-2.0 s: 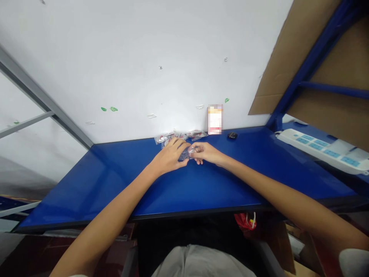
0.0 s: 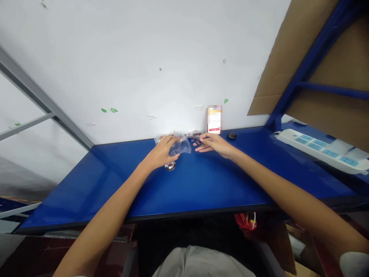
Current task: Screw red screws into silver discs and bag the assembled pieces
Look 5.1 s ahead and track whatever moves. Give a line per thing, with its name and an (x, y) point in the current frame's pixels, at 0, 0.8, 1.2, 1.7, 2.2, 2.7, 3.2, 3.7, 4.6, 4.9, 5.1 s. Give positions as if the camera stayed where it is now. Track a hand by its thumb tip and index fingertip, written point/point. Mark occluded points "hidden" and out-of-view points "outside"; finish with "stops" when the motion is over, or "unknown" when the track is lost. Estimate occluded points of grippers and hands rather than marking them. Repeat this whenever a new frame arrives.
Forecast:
small clear plastic bag: (182, 146) (182, 145) (183, 151) (187, 157) (187, 159) (187, 158) (175, 142) (171, 140) (173, 144) (179, 151) (181, 155)
silver disc with red screw: (196, 142) (195, 141) (188, 149) (190, 157) (189, 156) (189, 157) (174, 141) (170, 145) (170, 150) (174, 158) (175, 162)
silver disc with red screw: (170, 165) (170, 165) (170, 165) (170, 165) (170, 165) (170, 165) (170, 165) (181, 171) (188, 153) (196, 141) (194, 145)
left hand: (178, 154)/(183, 140) (179, 154)/(183, 140) (183, 159)/(187, 146) (185, 159)/(192, 154) (189, 162)/(196, 157) (187, 156)/(195, 153) (175, 144)/(181, 137) (173, 142)/(176, 134) (172, 144)/(178, 138) (177, 152)/(185, 147) (180, 158)/(188, 153)
right hand: (199, 140)/(201, 141) (195, 140)/(197, 142) (193, 150)/(189, 151) (191, 154)/(192, 153) (191, 155)/(199, 155) (194, 147)/(197, 153) (178, 169)/(171, 163) (180, 172)/(180, 171) (188, 152)/(195, 152) (195, 144)/(196, 139) (196, 144)/(194, 142)

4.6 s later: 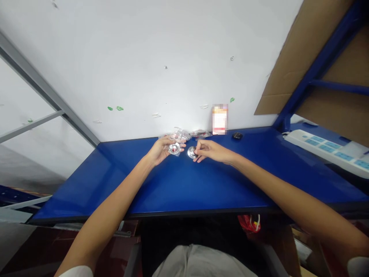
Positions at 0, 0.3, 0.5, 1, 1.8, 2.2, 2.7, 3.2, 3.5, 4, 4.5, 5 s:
small clear plastic bag: (177, 143) (183, 150) (185, 154) (187, 160) (188, 161) (187, 160) (188, 161) (187, 162) (188, 162) (187, 158) (186, 155) (186, 146)
silver disc with red screw: (174, 148) (178, 157) (179, 161) (181, 166) (183, 165) (183, 163) (183, 165) (183, 166) (184, 164) (184, 160) (183, 157) (185, 150)
silver disc with red screw: (192, 152) (200, 140) (198, 144) (197, 155) (194, 158) (192, 156) (192, 159) (190, 161) (188, 162) (185, 159) (184, 157) (185, 150)
left hand: (176, 143)/(182, 137) (181, 151)/(188, 146) (183, 157)/(191, 152) (187, 162)/(196, 156) (191, 152)/(198, 154) (189, 151)/(196, 150) (190, 152)/(197, 152) (191, 152)/(199, 153) (192, 152)/(200, 154) (190, 146)/(198, 149) (188, 144)/(195, 146) (183, 137)/(189, 139)
right hand: (193, 151)/(199, 152) (199, 143)/(200, 138) (201, 143)/(198, 141) (199, 153)/(195, 149) (196, 156)/(193, 149) (195, 155)/(192, 150) (195, 155)/(193, 148) (194, 160)/(188, 149) (192, 160)/(188, 149) (192, 153)/(186, 144) (195, 151)/(188, 135) (191, 146)/(192, 143)

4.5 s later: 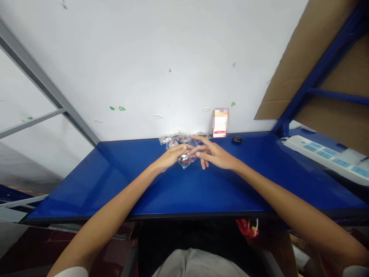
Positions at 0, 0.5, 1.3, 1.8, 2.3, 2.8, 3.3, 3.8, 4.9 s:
small clear plastic bag: (187, 157) (187, 148) (191, 149) (194, 153) (193, 152) (192, 154) (190, 159) (192, 159) (188, 154)
silver disc with red screw: (184, 159) (186, 152) (193, 155) (195, 157) (193, 154) (192, 155) (191, 159) hidden (188, 154)
silver disc with red screw: (185, 158) (186, 152) (193, 155) (196, 157) (194, 154) (193, 155) (191, 159) hidden (189, 154)
left hand: (190, 146)/(196, 149) (184, 139)/(191, 141) (187, 146)/(187, 139) (191, 151)/(194, 142) (187, 148)/(192, 146) (188, 148)/(188, 152) (188, 157)/(186, 156) (191, 161)/(194, 159) (188, 150)/(186, 150)
right hand: (197, 154)/(189, 137) (193, 148)/(194, 145) (197, 146)/(198, 138) (196, 148)/(196, 137) (196, 150)/(194, 146) (195, 152)/(194, 152) (196, 156)/(198, 161) (195, 157)/(194, 157) (195, 151)/(195, 157)

